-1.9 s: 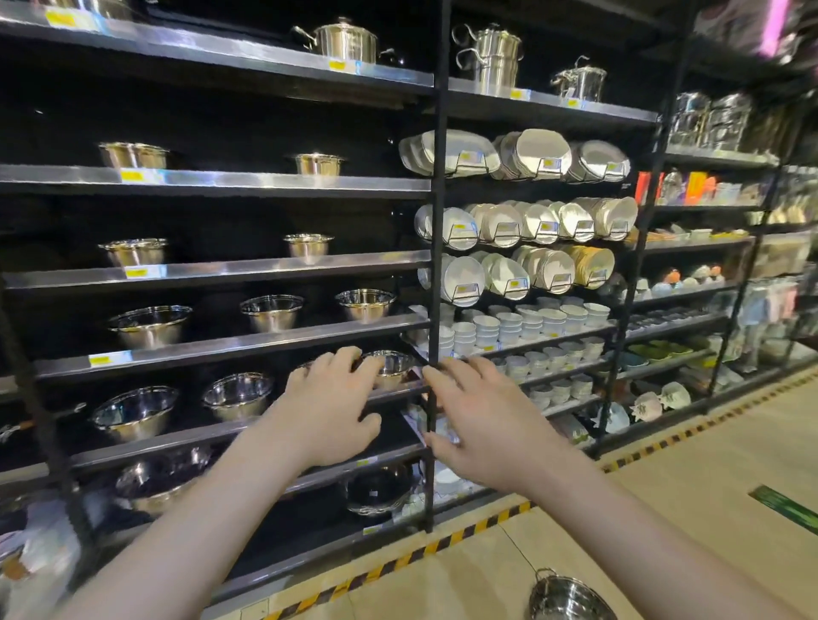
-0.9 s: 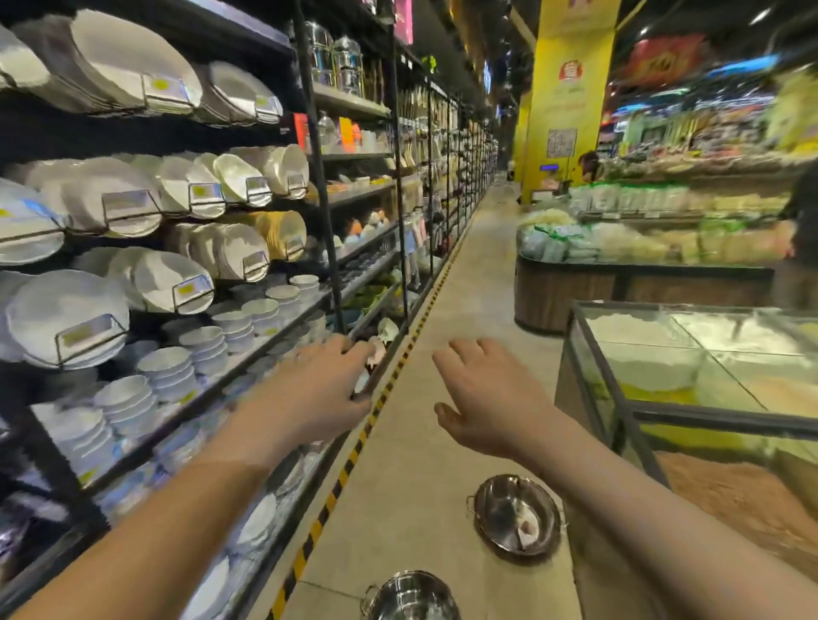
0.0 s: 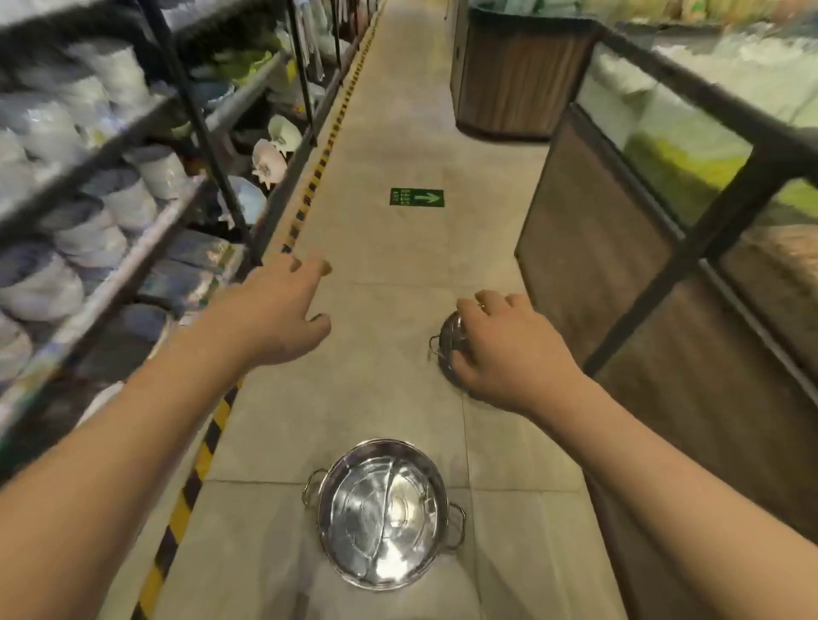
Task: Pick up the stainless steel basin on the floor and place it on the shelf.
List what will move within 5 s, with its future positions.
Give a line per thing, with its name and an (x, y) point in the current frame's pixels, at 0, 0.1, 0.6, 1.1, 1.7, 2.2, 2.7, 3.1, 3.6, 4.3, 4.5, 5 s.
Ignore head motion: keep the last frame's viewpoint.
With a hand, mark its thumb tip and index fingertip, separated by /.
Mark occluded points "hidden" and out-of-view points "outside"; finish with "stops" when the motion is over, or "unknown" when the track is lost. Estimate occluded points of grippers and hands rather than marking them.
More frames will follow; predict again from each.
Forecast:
straight-sided divided steel basin: (382, 514) (382, 514) (382, 514) (375, 521) (370, 509) (363, 388) hidden hidden hidden hidden hidden hidden
left hand: (332, 313)/(326, 261) (334, 378)/(329, 334) (339, 497)/(325, 466) (352, 492)/(326, 472) (344, 473)/(314, 470) (330, 346)/(280, 340) outside unknown
right hand: (449, 347)/(463, 316) (438, 407)/(450, 371) (427, 503)/(442, 484) (418, 500)/(445, 477) (410, 479)/(439, 451) (426, 360)/(473, 332) outside unknown

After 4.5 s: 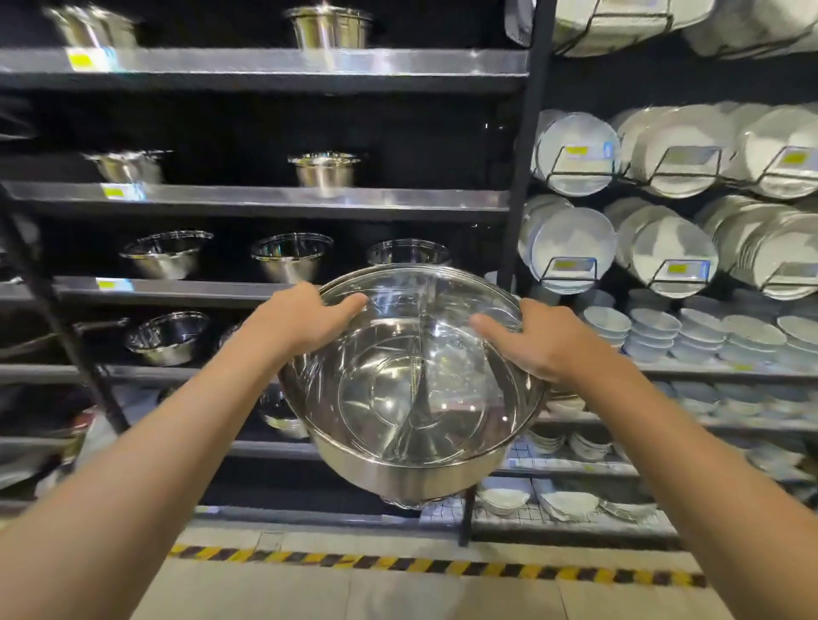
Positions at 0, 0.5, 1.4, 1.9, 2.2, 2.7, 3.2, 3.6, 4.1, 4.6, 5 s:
straight-sided divided steel basin: (414, 381) (384, 398) (383, 504) (383, 500) (388, 475) (392, 452) (386, 456) (388, 450) (393, 430) (399, 423) (399, 423)
left hand: (367, 294)/(314, 315) (345, 326)/(310, 331) (360, 459)/(337, 464) (361, 464)/(338, 470) (364, 442)/(344, 437) (361, 434)/(351, 421) (380, 478)/(360, 457) (383, 459)/(365, 440) (389, 436)/(372, 418) (383, 448)/(371, 427) (388, 414)/(379, 400)
right hand: (474, 317)/(511, 329) (420, 347)/(465, 349) (412, 470)/(436, 462) (406, 479)/(430, 475) (407, 453)/(433, 443) (412, 429)/(436, 418) (419, 434)/(435, 420) (396, 463)/(421, 435) (400, 441)/(424, 417) (412, 446)/(426, 422) (437, 426)/(449, 412)

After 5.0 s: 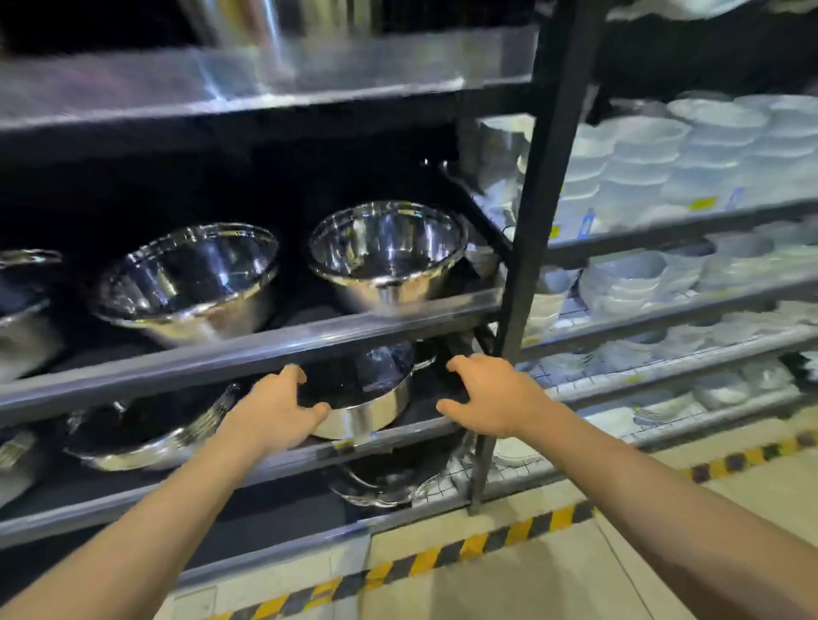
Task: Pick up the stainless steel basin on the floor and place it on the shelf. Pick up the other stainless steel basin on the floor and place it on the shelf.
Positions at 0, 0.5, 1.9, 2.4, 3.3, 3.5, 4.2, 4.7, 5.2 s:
left hand: (328, 402)/(303, 376) outside unknown
right hand: (437, 400)/(450, 364) outside unknown

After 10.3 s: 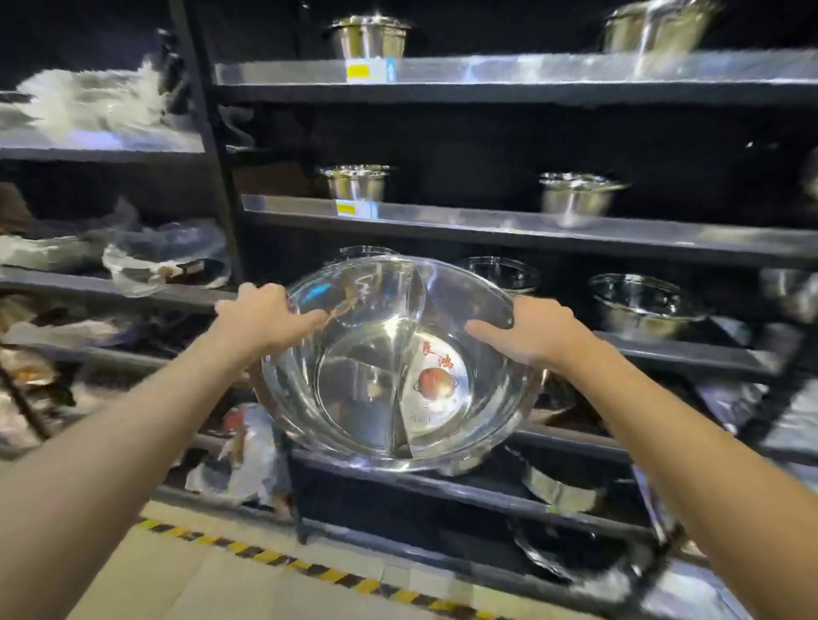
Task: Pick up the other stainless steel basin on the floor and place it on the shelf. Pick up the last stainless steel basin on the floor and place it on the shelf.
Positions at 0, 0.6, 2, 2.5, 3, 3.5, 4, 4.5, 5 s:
divided steel basin with red label: (397, 363) (493, 442) (442, 572) (446, 546) (448, 544) (445, 525) (447, 517) stops
left hand: (327, 312)/(282, 313) (436, 381)/(399, 375) (420, 540)/(399, 531) (421, 522)/(405, 506) (429, 565)/(412, 540) (429, 547)/(412, 525) (433, 540)/(415, 518) (446, 537)/(432, 513) (500, 468)/(476, 441)
right hand: (462, 326)/(504, 333) (560, 419)/(613, 437) (473, 562)/(498, 557) (473, 540)/(497, 537) (460, 568)/(482, 562) (454, 554)/(474, 550) (459, 547)/(475, 530) (477, 542)/(485, 529) (510, 471)/(523, 458)

